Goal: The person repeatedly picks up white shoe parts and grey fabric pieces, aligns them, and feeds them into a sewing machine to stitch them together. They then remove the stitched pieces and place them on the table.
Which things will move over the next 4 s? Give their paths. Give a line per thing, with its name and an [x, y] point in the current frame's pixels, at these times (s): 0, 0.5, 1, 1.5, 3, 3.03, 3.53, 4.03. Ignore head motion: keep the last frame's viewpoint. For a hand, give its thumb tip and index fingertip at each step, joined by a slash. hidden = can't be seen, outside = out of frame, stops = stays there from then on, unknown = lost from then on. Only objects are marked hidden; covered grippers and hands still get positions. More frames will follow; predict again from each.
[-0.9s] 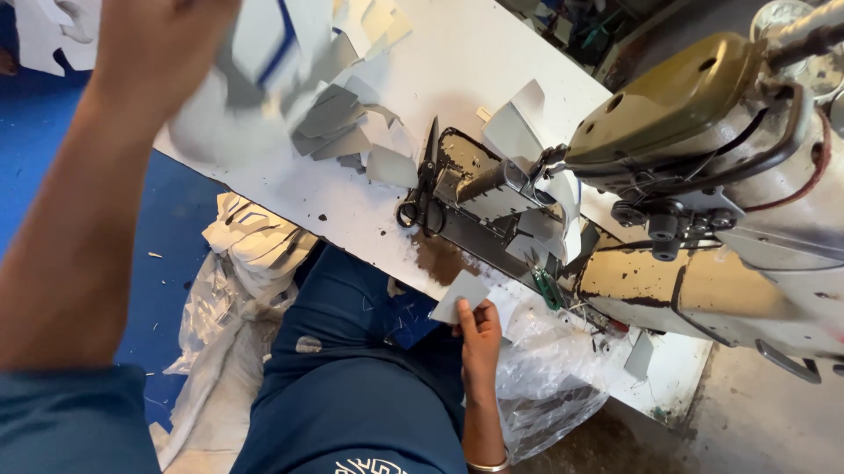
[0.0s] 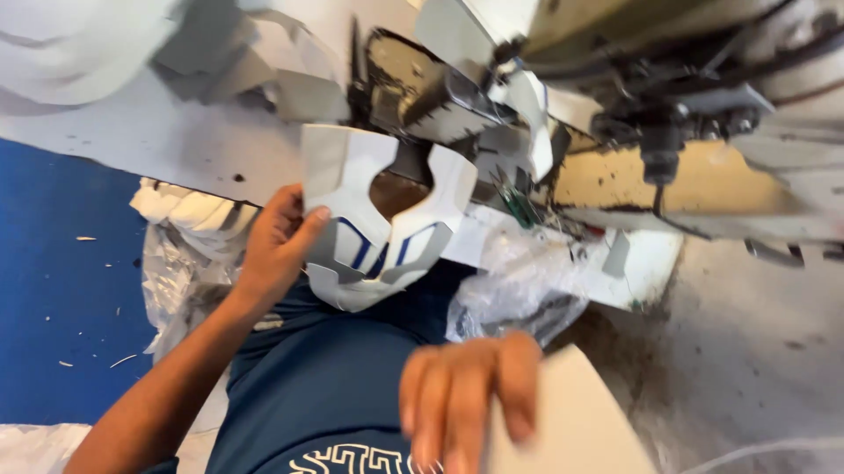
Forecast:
white shoe upper with grey and blue trim: [382, 221] [385, 218] [380, 238] [371, 233] [436, 169] [435, 167] [441, 148] [458, 142]
grey fabric piece: [574, 419] [594, 400] [357, 183] [353, 187] [453, 118] [452, 117] [444, 63] [459, 66]
left hand: [324, 213]/[327, 192] [319, 208]/[329, 187] [322, 218]/[339, 195] [336, 224]/[344, 203] [453, 107]/[474, 77] [451, 105]/[473, 76] [445, 106]/[458, 56] [466, 64]/[499, 23]
right hand: [540, 428]/[519, 417] [568, 379]/[566, 370] [375, 205]/[375, 190] [365, 213]/[399, 185] [453, 151]/[462, 128] [451, 149]/[460, 127] [458, 143]/[490, 123] [480, 127]/[504, 102]

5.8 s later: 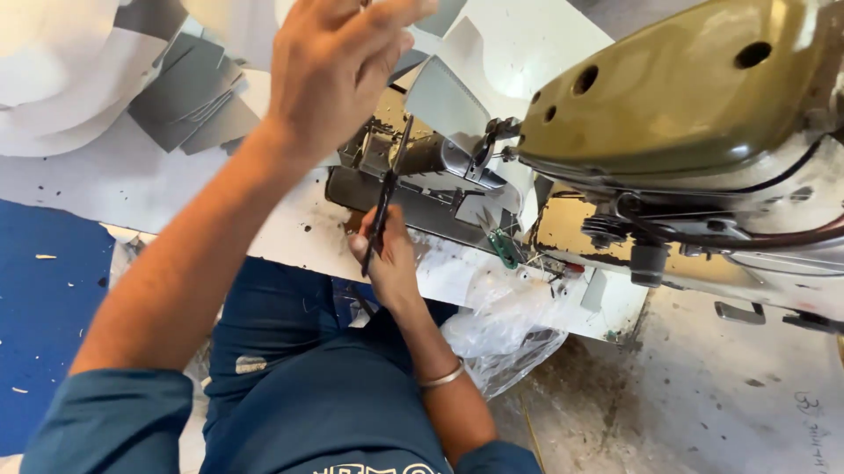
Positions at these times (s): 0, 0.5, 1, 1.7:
black scissors: [386, 195] [385, 132] [359, 172] [345, 178]
grey fabric piece: [299, 148] [299, 148] [299, 148] [321, 230]
left hand: [408, 52]/[416, 24] [389, 49]/[385, 22] unknown
right hand: [355, 228]/[363, 226] [346, 179]/[357, 177] [340, 197]/[356, 211] [333, 245]/[336, 225]

